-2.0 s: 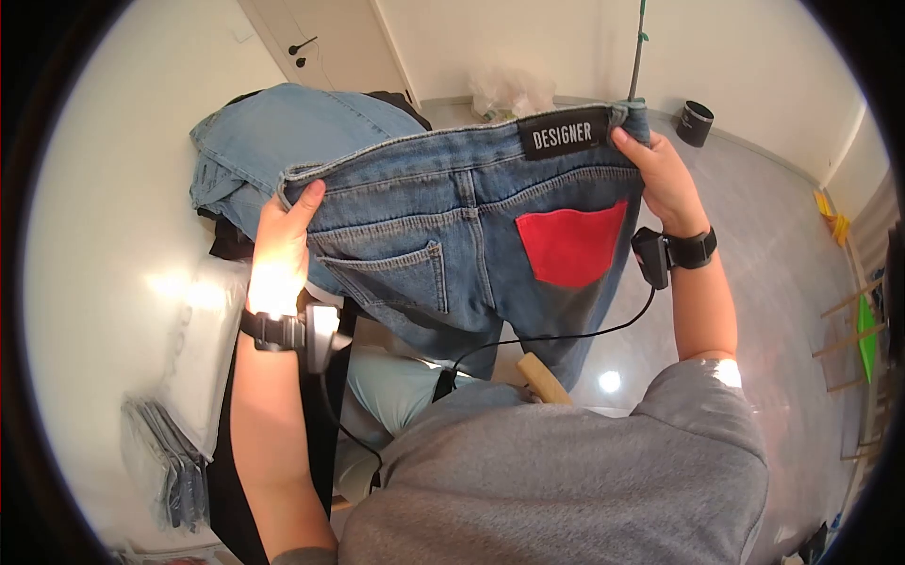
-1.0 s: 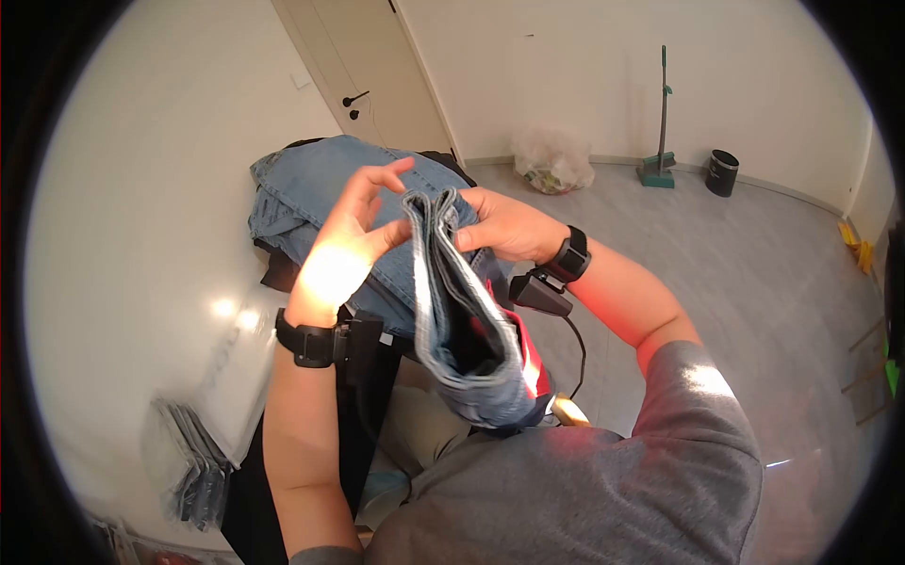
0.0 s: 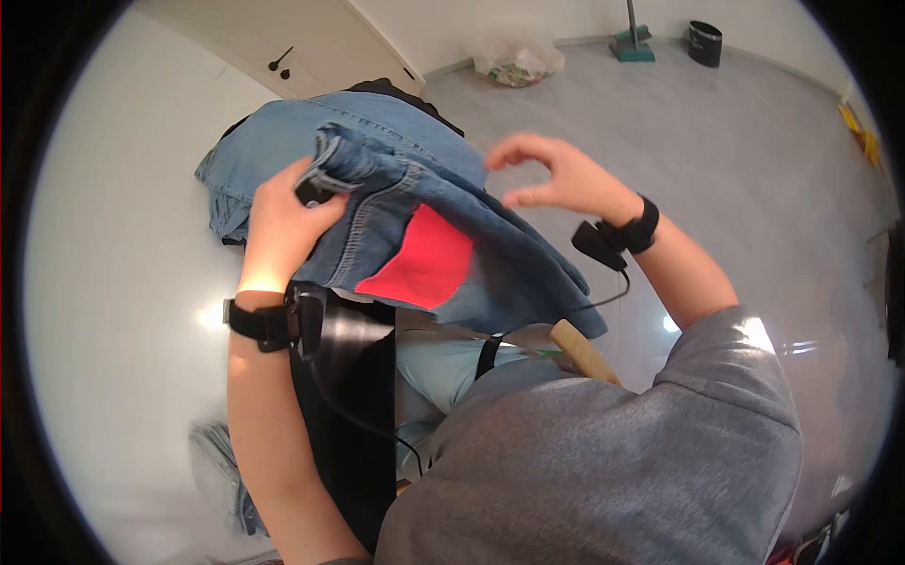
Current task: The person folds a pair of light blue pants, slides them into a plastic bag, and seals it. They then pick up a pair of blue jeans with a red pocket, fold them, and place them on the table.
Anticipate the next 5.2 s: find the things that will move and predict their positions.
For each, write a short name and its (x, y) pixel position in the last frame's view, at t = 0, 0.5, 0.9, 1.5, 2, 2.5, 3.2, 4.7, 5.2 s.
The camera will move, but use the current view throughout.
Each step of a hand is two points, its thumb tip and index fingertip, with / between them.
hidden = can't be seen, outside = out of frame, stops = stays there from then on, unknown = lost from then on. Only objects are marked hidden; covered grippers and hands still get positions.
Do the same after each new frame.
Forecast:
blue jeans with a red pocket: (438, 247) (417, 261) (371, 293) (329, 389) (286, 442) (268, 414) (273, 383) (276, 438) (315, 427)
left hand: (341, 193)/(328, 169) (300, 230)/(288, 185) (201, 283)/(184, 252) (108, 472)/(101, 464) outside (273, 552)/(273, 553) (329, 485)/(301, 476) (294, 482)/(298, 481) (260, 492)/(256, 485)
right hand: (506, 205)/(489, 158) (527, 280)/(529, 272) (535, 300)/(533, 291) (544, 284)/(542, 276) (450, 141)/(452, 124) (238, 202)/(233, 185) (279, 207)/(295, 180) (327, 474)/(312, 466) (386, 486)/(372, 478)

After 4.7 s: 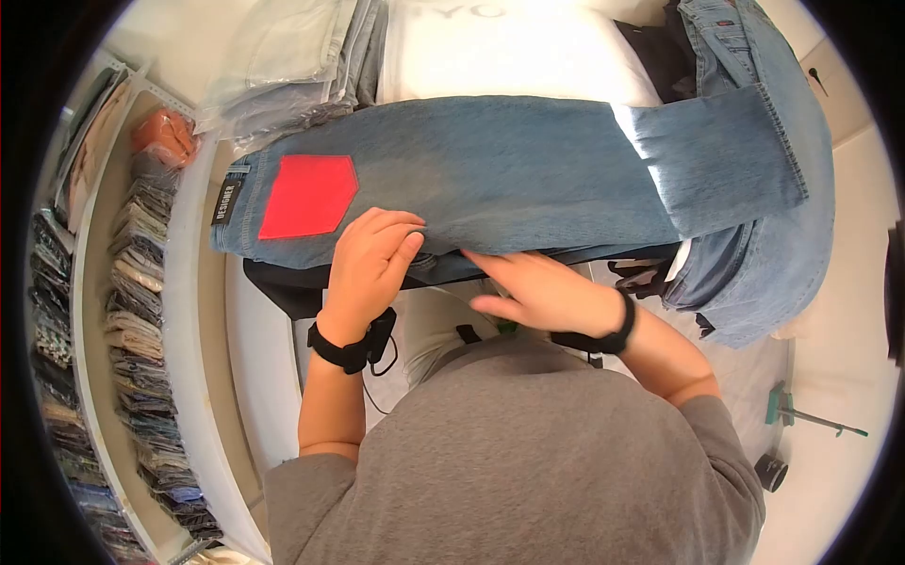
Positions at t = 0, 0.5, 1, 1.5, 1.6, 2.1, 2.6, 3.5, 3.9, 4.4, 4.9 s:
blue jeans with a red pocket: (495, 177) (487, 197) (509, 192) (540, 176) (523, 187) (483, 183) (474, 179) (487, 157) (518, 159) (577, 160) (511, 157)
left hand: (419, 236)/(416, 230) (347, 159)/(353, 135) (423, 107)/(412, 102) (403, 260)/(460, 231) (404, 285)/(458, 255) (393, 287)/(412, 260) (356, 261)/(358, 235) (389, 183)/(377, 193) (440, 209)/(432, 175) stops
right hand: (477, 307)/(465, 259) (447, 343)/(440, 307) (448, 337)/(447, 311) (580, 255)/(566, 219) (615, 213)/(612, 178) (495, 296)/(472, 252) (551, 243)/(540, 221) (545, 181)/(567, 192) (568, 189)/(579, 192) (778, 200)/(796, 209) (734, 109)/(734, 111)

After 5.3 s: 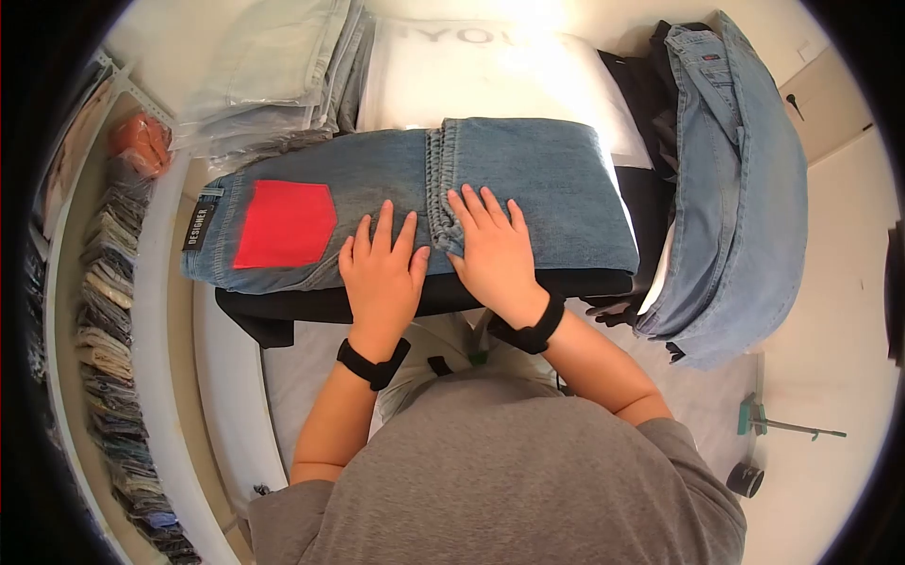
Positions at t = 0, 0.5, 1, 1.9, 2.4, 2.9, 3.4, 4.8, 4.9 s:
blue jeans with a red pocket: (417, 198) (409, 198) (414, 196) (434, 201) (400, 201) (392, 210) (396, 207) (519, 197) (517, 196)
right hand: (452, 253)/(456, 192) (448, 259)/(436, 199) (431, 266)/(425, 208) (487, 282)/(492, 209) (434, 264)/(425, 213) (422, 278)/(408, 218) (422, 277)/(415, 219) (618, 190)/(616, 187) (605, 177)/(596, 186)

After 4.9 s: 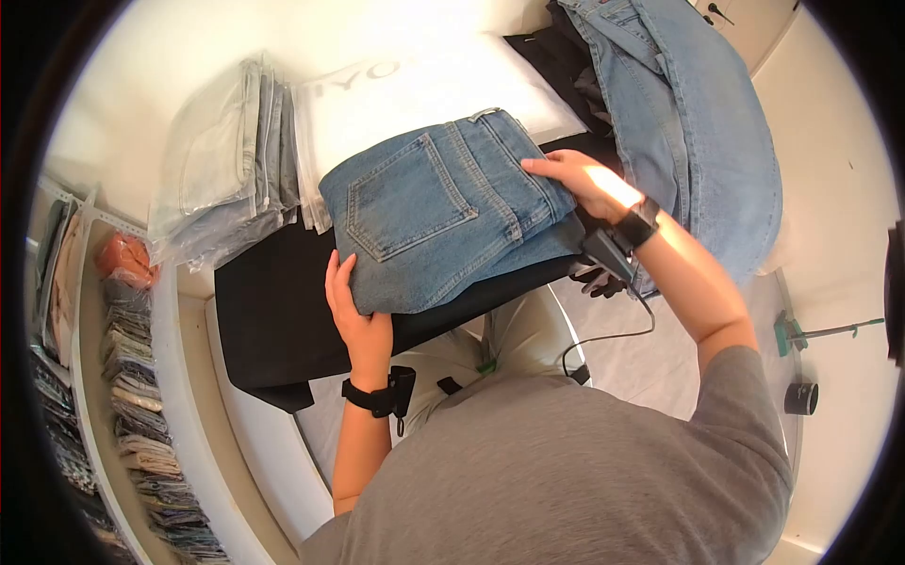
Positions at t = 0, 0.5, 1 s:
blue jeans with a red pocket: (445, 212) (458, 187) (460, 217)
left hand: (373, 297)/(354, 256) (378, 296)/(346, 249) (379, 319)/(388, 263)
right hand: (524, 162)/(526, 172) (521, 94)/(512, 105) (548, 170)/(547, 186)

